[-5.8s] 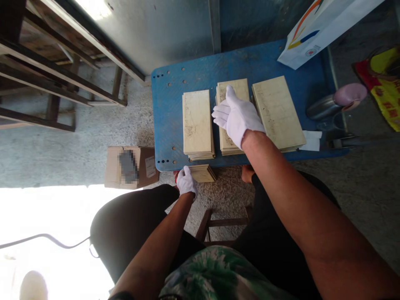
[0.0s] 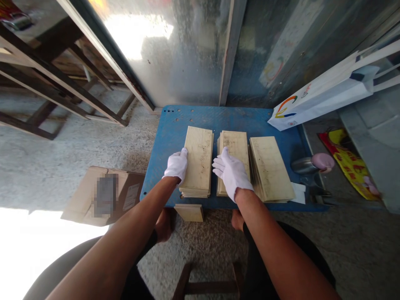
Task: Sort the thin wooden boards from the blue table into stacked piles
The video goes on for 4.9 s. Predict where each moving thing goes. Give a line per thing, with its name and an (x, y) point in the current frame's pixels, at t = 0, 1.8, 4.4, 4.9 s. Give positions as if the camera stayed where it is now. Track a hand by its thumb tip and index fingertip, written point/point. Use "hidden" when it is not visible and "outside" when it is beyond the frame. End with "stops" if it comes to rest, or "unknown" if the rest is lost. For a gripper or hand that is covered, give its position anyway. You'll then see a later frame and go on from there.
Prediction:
thin pale wooden board: (190, 213) (192, 215) hidden (197, 180)
left hand: (186, 149)/(190, 156) (172, 203)/(178, 205) unknown
right hand: (223, 146)/(216, 154) (233, 141)/(221, 149) (212, 159)/(207, 172) (207, 154)/(205, 173)

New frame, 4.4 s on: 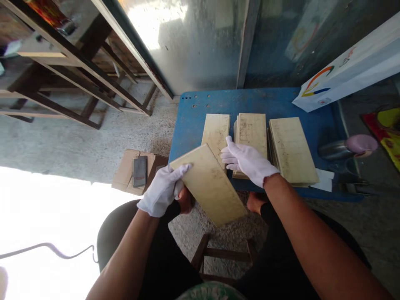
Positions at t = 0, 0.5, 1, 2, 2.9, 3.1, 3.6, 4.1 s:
thin pale wooden board: hidden (215, 159) (219, 149) (215, 144) (220, 140) stops
thin pale wooden board: hidden (202, 191) (202, 191) (202, 191) (202, 191) (202, 191) (200, 194) (182, 197)
right hand: (228, 136)/(223, 151) (223, 134)/(221, 153) (229, 134)/(226, 146) (218, 132)/(220, 145) (206, 146)/(208, 160) (217, 189)/(224, 180) (212, 189)/(218, 190) (199, 180)/(211, 182)

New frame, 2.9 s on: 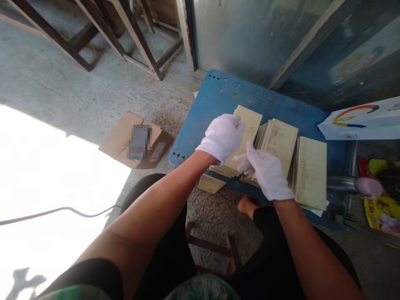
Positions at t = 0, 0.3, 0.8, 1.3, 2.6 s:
thin pale wooden board: (211, 184) (211, 184) (204, 185) (197, 189) (239, 135)
left hand: (243, 124)/(241, 124) (239, 126)/(240, 130) (213, 122)/(217, 130) (207, 120)/(213, 129) (231, 125)/(229, 129)
right hand: (247, 144)/(236, 158) (226, 187)/(232, 178) (216, 184)/(220, 185) (217, 175)/(224, 179) (308, 130)/(283, 134)

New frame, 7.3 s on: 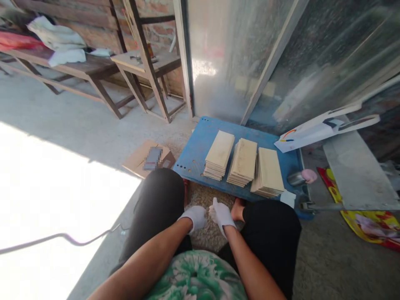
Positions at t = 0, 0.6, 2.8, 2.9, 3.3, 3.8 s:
left hand: (210, 218)/(206, 216) (208, 163)/(203, 162) (222, 152)/(211, 147) (222, 151)/(211, 147) (221, 154)/(213, 149) (221, 156)/(214, 154)
right hand: (219, 194)/(218, 201) (211, 194)/(209, 206) unknown

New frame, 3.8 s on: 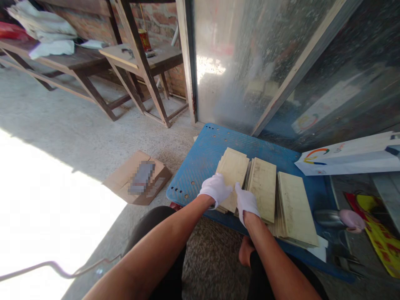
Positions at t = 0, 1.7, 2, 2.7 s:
thin pale wooden board: (230, 178) (233, 185) (232, 190) (206, 222)
left hand: (231, 188)/(221, 181) (233, 175)/(233, 176) (232, 184)/(233, 183) (224, 162)/(222, 166)
right hand: (236, 183)/(233, 195) (245, 179)/(247, 181) (245, 188)/(249, 189) (214, 225)/(217, 219)

